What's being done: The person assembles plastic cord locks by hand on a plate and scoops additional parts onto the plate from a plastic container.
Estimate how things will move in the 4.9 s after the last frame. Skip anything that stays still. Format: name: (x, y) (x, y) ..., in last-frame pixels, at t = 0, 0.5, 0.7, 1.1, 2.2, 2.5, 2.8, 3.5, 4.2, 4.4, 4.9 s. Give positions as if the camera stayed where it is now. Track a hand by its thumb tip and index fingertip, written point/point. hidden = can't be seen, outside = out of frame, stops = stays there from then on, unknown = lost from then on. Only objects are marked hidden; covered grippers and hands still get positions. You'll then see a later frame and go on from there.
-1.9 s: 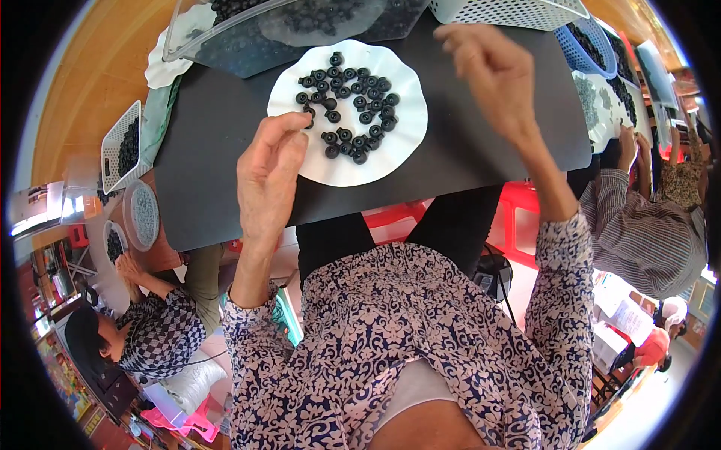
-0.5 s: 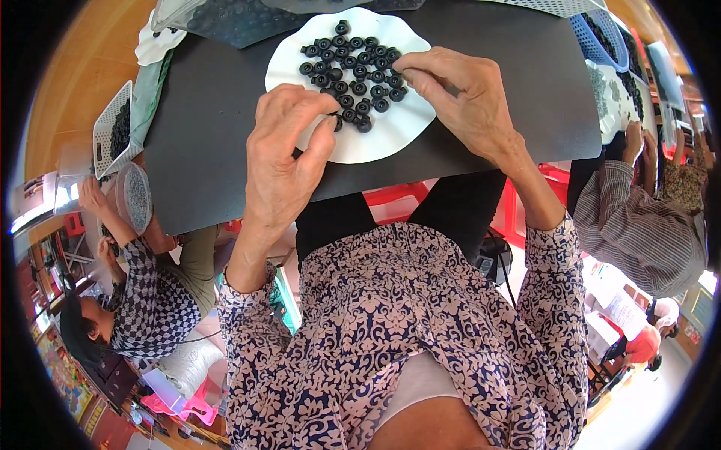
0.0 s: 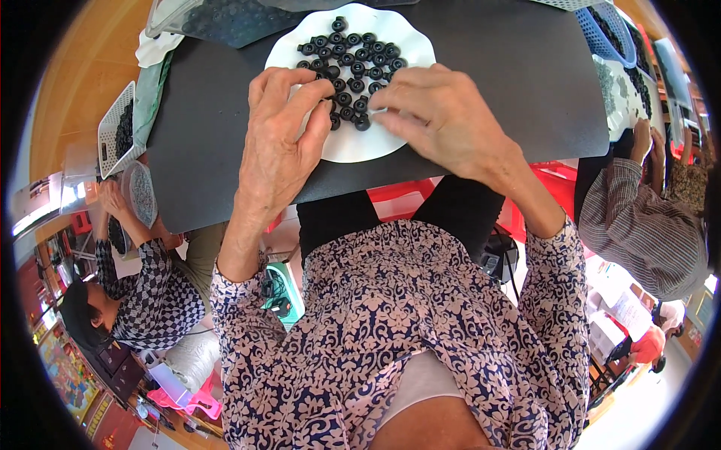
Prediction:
small batch of black cord locks: (351, 70) (351, 70) (351, 70) (351, 70) (351, 70) (351, 70) (351, 70) (351, 70) (351, 70) (351, 70) (357, 91)
black cord lock: hidden hidden hidden (361, 111) (359, 114) (366, 112) (390, 102) hidden hidden hidden hidden
left hand: (321, 109)/(330, 89) (338, 130)/(343, 114) (340, 128)/(343, 112) (339, 126)/(343, 108) (344, 103)/(343, 78) (315, 100)/(324, 77) (313, 111)/(308, 87) (338, 141)/(342, 125) (322, 142)/(326, 125) (298, 133)/(292, 109) (289, 127)/(277, 104)
right hand: (382, 121)/(383, 108) (377, 130)/(374, 114) (373, 129)/(372, 116) (363, 128)/(378, 111) (356, 132)/(350, 100) (359, 130)/(356, 104) (389, 111)/(388, 89) (363, 64)/(353, 59) (374, 41)/(365, 31) (378, 49)/(369, 42) (425, 57)/(429, 49)

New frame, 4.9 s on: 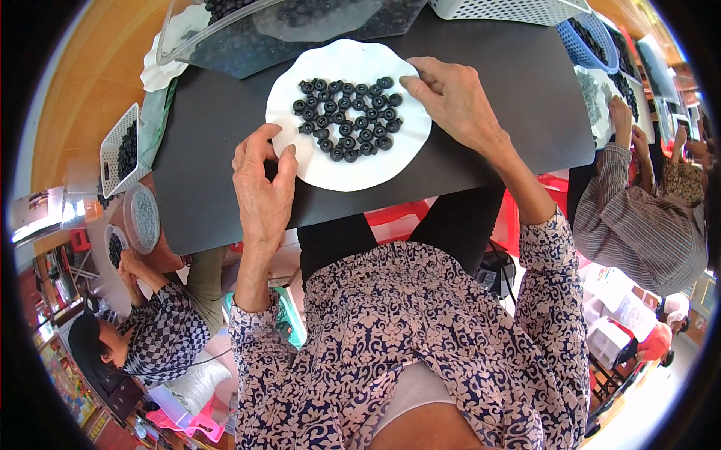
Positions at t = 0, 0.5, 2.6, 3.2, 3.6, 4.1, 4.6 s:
white scalloped plate: (348, 115) (362, 121) outside outside outside outside outside
left hand: (285, 153)/(274, 131) (280, 159)/(281, 143) (240, 115)/(219, 81) (218, 54)/(206, 42) (218, 51)/(208, 40) (224, 47)/(212, 37) (231, 48)/(215, 35)
right hand: (410, 81)/(414, 73) (414, 102)/(408, 84) unknown

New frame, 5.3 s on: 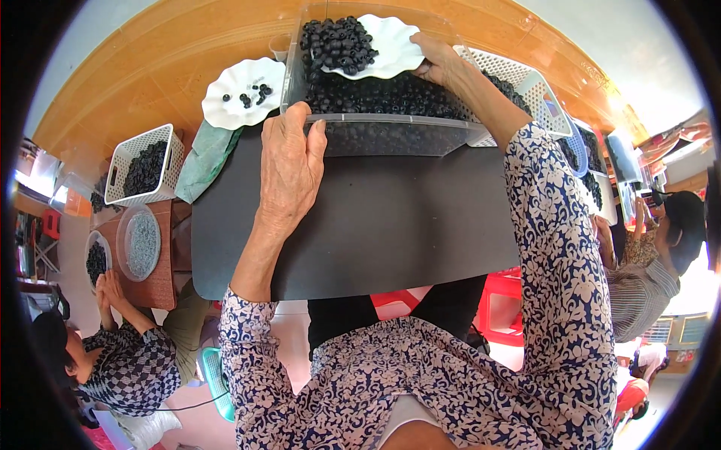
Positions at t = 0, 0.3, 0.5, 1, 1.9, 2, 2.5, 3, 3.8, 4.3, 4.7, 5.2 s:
white scalloped plate: (370, 47) (388, 28) (382, 21) (406, 138) (378, 194) (381, 187) stops
heap of black cord locks: (339, 45) (366, 19) (380, 20) (410, 134) (378, 192) (386, 182) stops
black cord lock: hidden hidden hidden hidden hidden hidden (354, 232) (375, 228) (391, 240) hidden hidden hidden
left hand: (319, 130)/(309, 113) (313, 129)/(303, 109) (310, 128)/(295, 101) (288, 129)/(315, 126) (321, 192)/(315, 182) (323, 191)/(315, 176) (355, 243)/(351, 225) (374, 246)/(372, 221) (365, 237)/(365, 218) (361, 226)/(370, 207) (368, 221)/(369, 207) (373, 217)/(370, 199)
right hand: (410, 36)/(398, 41) (434, 32)/(421, 31) (429, 27)/(415, 25) (455, 105)/(433, 107) (417, 189)/(422, 180) (420, 188)/(424, 181) (457, 190)/(448, 185) (395, 234)/(392, 217) (385, 253)/(390, 224) (424, 222)/(413, 220) (404, 222)/(397, 215) (408, 220)/(404, 205)

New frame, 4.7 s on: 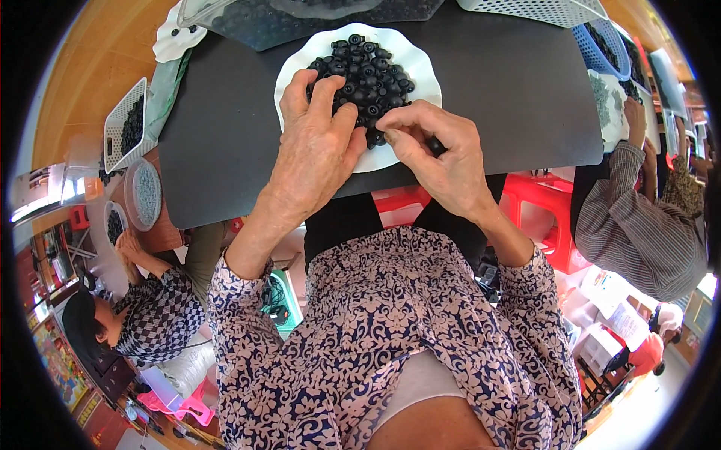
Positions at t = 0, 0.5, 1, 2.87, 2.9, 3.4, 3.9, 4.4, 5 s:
handful of black cord locks: (435, 145) (439, 146) hidden (372, 120) (378, 120) (396, 109) (412, 98) (444, 135) (451, 106)
left hand: (352, 132)/(350, 116) (357, 127)/(351, 105) (359, 154)/(359, 139) (340, 99)/(345, 87) (338, 87)/(341, 75) (349, 38)/(345, 29) (363, 77)/(353, 46) (359, 41)/(363, 31) (357, 48)/(362, 37)
right hand: (393, 137)/(384, 128) (400, 133)/(392, 115) (356, 165)/(344, 130) (362, 131)/(362, 103) (368, 129)/(369, 104) (427, 128)/(414, 123) (361, 112)/(359, 70) (410, 140)/(410, 116) (430, 84)/(412, 82)

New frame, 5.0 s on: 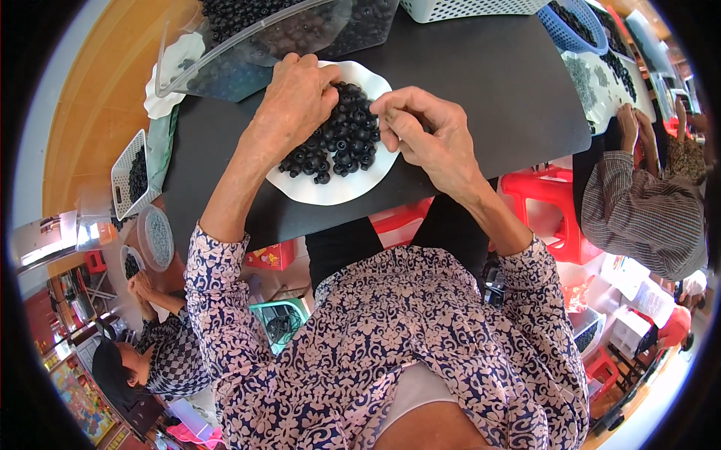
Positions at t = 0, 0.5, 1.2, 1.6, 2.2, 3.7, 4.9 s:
handful of black cord locks: (414, 131) (417, 108) (399, 169) (391, 152) (378, 125) hidden hidden
left hand: (327, 89)/(331, 77) (333, 86)/(331, 77) (336, 92)/(344, 75) (339, 90)/(349, 77) (336, 101)/(355, 100) (360, 99)/(361, 90) (364, 126)/(361, 119)
right hand: (391, 115)/(375, 115) (383, 106)/(374, 98) (372, 175)/(371, 154) (412, 133)/(390, 124) (347, 120)/(339, 89) (396, 100)/(392, 72) (425, 86)/(407, 96)

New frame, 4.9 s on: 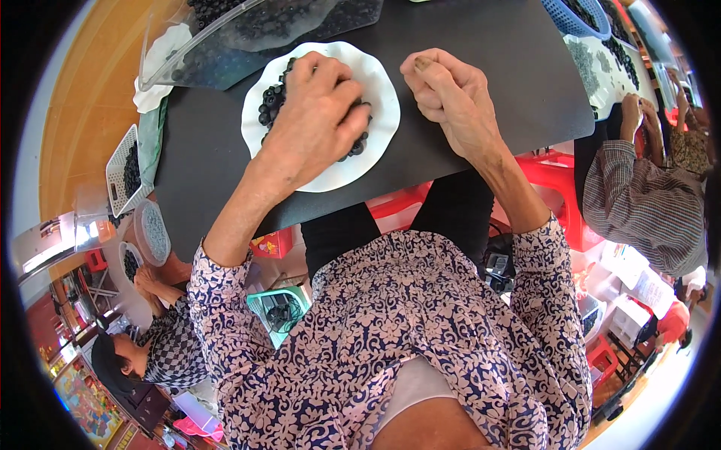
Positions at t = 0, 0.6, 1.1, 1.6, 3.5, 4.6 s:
handful of black cord locks: hidden hidden hidden (351, 82) hidden (375, 110)
left hand: (356, 105)/(353, 98) (344, 102)/(346, 94) (348, 93)/(342, 89) (331, 74)/(347, 79) (341, 102)/(341, 97) (320, 140)/(325, 115)
right hand: (420, 62)/(402, 73) (402, 77)/(391, 84) (394, 85)/(387, 85) (350, 99)/(346, 70) (388, 96)/(387, 83) (354, 117)/(345, 113)

